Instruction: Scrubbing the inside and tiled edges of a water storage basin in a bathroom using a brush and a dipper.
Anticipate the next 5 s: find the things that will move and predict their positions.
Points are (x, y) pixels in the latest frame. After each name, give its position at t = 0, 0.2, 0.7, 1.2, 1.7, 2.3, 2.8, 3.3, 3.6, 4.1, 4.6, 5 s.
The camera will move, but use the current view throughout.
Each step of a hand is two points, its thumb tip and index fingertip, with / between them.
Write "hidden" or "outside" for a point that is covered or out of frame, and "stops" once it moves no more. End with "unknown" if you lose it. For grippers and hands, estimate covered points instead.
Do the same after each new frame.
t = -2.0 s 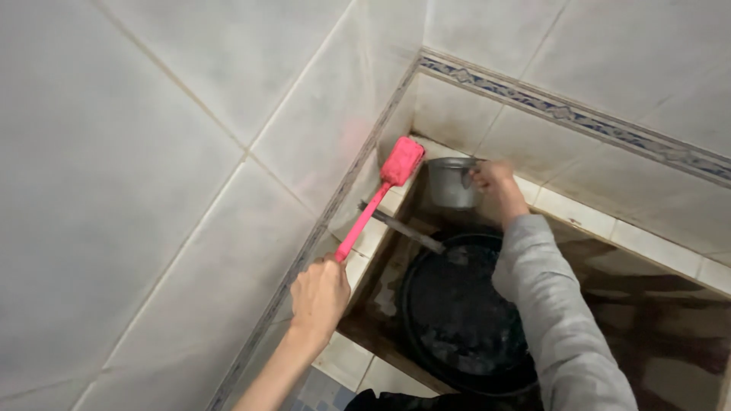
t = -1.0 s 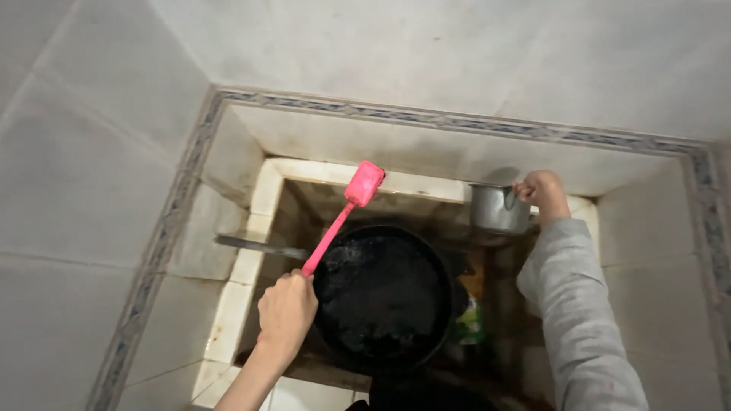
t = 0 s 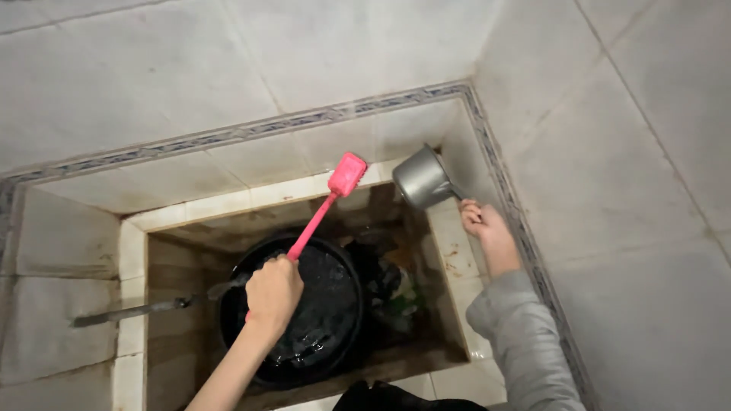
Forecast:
pink long-handled scrub brush: (323, 209) (327, 213) (327, 220) (256, 291) (267, 296) (326, 209) (335, 207) (270, 234) (224, 250) (239, 258) (265, 230) (276, 217)
grey water dipper: (423, 179) (420, 185) (426, 187) (351, 233) (387, 222) (484, 218) (473, 235) (400, 247) (331, 271) (300, 297) stops
left hand: (294, 261)/(284, 271) (299, 263)/(288, 271) (302, 275)/(292, 286) (247, 362)/(240, 380) (265, 376)/(253, 377) (325, 240)/(323, 238) (335, 240)/(330, 241) (274, 265)/(270, 266) (231, 281)/(229, 283) (246, 292)/(251, 288) (218, 291)/(225, 281) (170, 299)/(168, 283)
right hand: (469, 205)/(472, 201) (468, 216)/(471, 216) (468, 241)/(473, 240) (404, 259)/(385, 260) (400, 291)/(395, 279) (498, 292)/(494, 279) (500, 298)/(496, 297) (414, 292)/(416, 280) (349, 298)/(353, 281) (242, 288)/(241, 295) (282, 257)/(287, 255) (306, 235)/(303, 224)

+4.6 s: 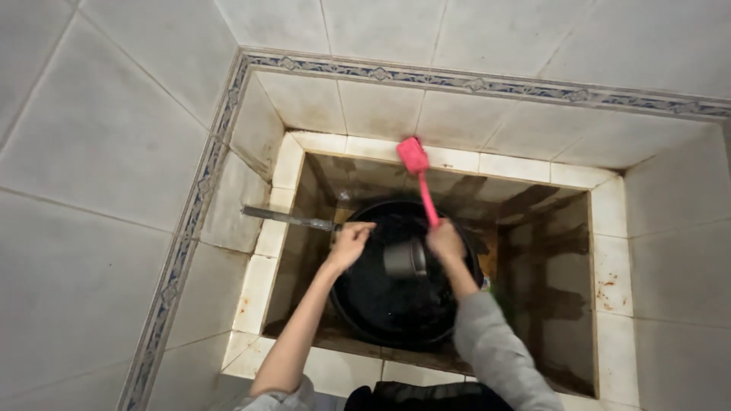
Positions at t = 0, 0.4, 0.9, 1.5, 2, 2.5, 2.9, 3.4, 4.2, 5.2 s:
pink long-handled scrub brush: (425, 192) (454, 184) (498, 188) (496, 195) (559, 213) (590, 235) (583, 242) (512, 266) (500, 270) (617, 288)
grey water dipper: (404, 258) (404, 258) (404, 258) (404, 258) (404, 258) (404, 258) (404, 258) (407, 291) (410, 261) (448, 195)
left hand: (370, 232)/(376, 226) (331, 221)/(333, 205) (336, 219)/(340, 194) (358, 214)/(366, 185) (399, 230)/(408, 202) (427, 281)/(431, 261) (429, 305)/(429, 295) (429, 324)/(424, 303) (426, 283)/(421, 287) (437, 245)/(437, 236)
right hand: (433, 225)/(435, 225) (481, 214)/(478, 202) (535, 233)/(529, 208) (532, 242)/(525, 217) (590, 258)/(587, 239) (618, 280)/(619, 265) (616, 305)/(610, 270) (556, 312)/(548, 286) (547, 314)/(539, 290) (657, 367)/(654, 330)

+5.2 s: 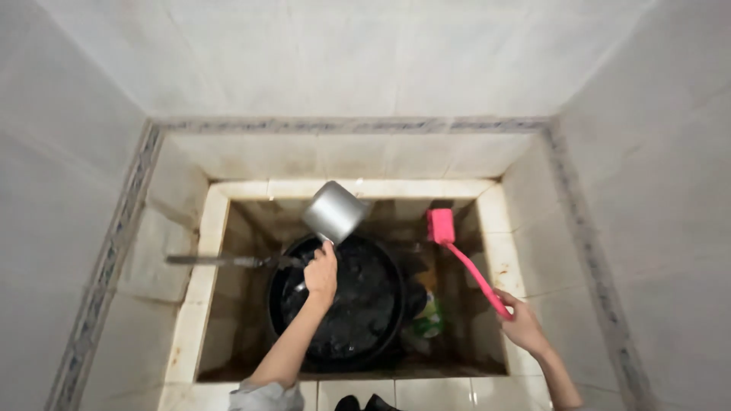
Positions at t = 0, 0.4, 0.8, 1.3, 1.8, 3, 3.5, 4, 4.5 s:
pink long-handled scrub brush: (465, 261) (505, 267) (500, 254) (503, 224) (520, 224) (517, 277) (511, 231) (517, 288) (508, 260)
grey water dipper: (335, 213) (367, 174) (355, 193) (362, 202) (371, 203) (396, 183) (391, 178) (373, 184) (371, 199)
left hand: (325, 256)/(323, 249) (372, 208)/(359, 210) (382, 231)/(375, 241) (398, 244)/(388, 243) (407, 243)/(398, 244) (423, 214)/(413, 226) (421, 212)/(410, 222) (399, 219)/(389, 229) (396, 241)/(383, 248)
right hand: (500, 317)/(495, 288) (526, 307)/(527, 289) (509, 288)/(510, 283) (508, 254)/(507, 255) (529, 263)/(531, 252) (526, 340)/(531, 312) (513, 277)/(519, 258) (524, 364)/(528, 330) (515, 306)/(520, 284)

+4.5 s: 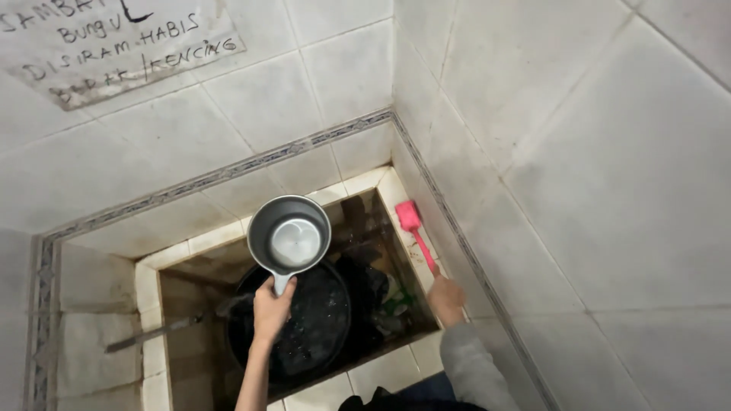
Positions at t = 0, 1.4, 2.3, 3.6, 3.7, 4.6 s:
pink long-handled scrub brush: (423, 245) (470, 370) (474, 361) (480, 386) (473, 366) (462, 350)
grey water dipper: (289, 236) outside outside outside outside outside
left hand: (294, 277)/(289, 285) outside outside outside outside outside
right hand: (438, 283)/(439, 262) outside (494, 401)/(498, 399) outside (498, 407)/(499, 404) (480, 375)/(484, 378)

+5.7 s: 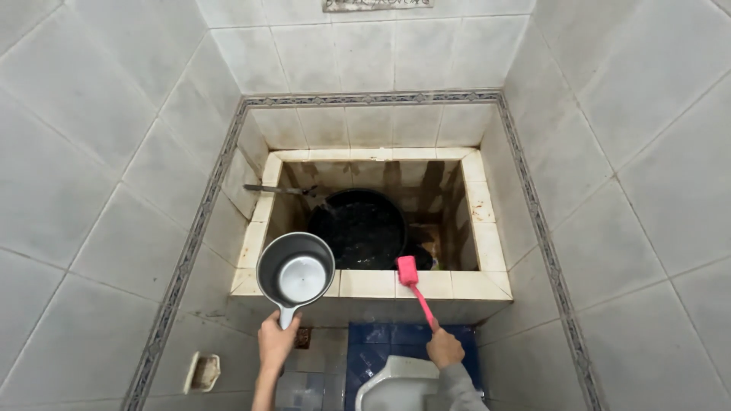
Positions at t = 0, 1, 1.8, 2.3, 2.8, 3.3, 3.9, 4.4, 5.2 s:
pink long-handled scrub brush: (420, 298) (412, 298) (410, 306) (452, 305) (457, 308) (425, 314) (468, 296) (478, 293) (468, 296)
grey water dipper: (296, 271) (296, 261) (290, 263) (286, 271) (283, 276) (316, 272) (326, 273) (336, 271) (336, 269)
left hand: (298, 312)/(289, 318) (300, 299)/(291, 301) (297, 299)/(287, 305) (293, 305)/(285, 314) (292, 310)/(288, 325) (322, 309)/(315, 320) (331, 309)/(322, 318) (340, 308)/(329, 316) (339, 307)/(328, 312)
right hand: (435, 336)/(435, 324) (422, 336)/(429, 333) (425, 345)/(429, 342) (456, 344)/(460, 342) (471, 351)/(476, 348) (445, 350)/(446, 343) (483, 331)/(490, 335) (491, 328)/(493, 332) (492, 333)/(494, 332)

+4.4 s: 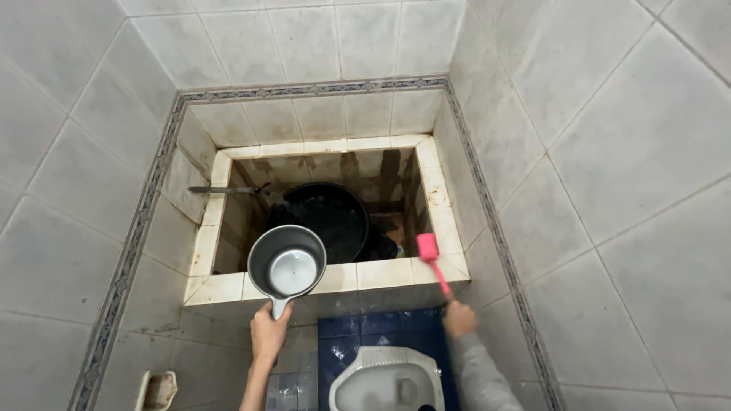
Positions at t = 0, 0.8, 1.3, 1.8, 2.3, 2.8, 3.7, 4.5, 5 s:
pink long-handled scrub brush: (439, 273) (429, 277) (415, 286) (422, 285) (453, 287) (373, 298) (381, 292) (406, 274) (422, 276)
grey water dipper: (287, 264) (285, 262) (279, 265) (276, 263) (269, 266) (272, 268) (286, 263) (312, 255) (313, 256)
left hand: (292, 302)/(283, 310) (290, 301)/(281, 306) (283, 302)/(273, 307) (280, 300)/(271, 304) (274, 302)/(265, 304) (275, 304)/(267, 307) (290, 296)/(282, 293) (317, 281)/(308, 280) (320, 281)/(309, 280)
right hand: (452, 305)/(455, 309) (453, 310)/(455, 309) (436, 321)/(438, 319) (437, 317)/(439, 319) (466, 311)/(468, 318) (392, 325)/(396, 324) (404, 322)/(408, 325) (424, 309)/(437, 315) (440, 310)/(448, 318)

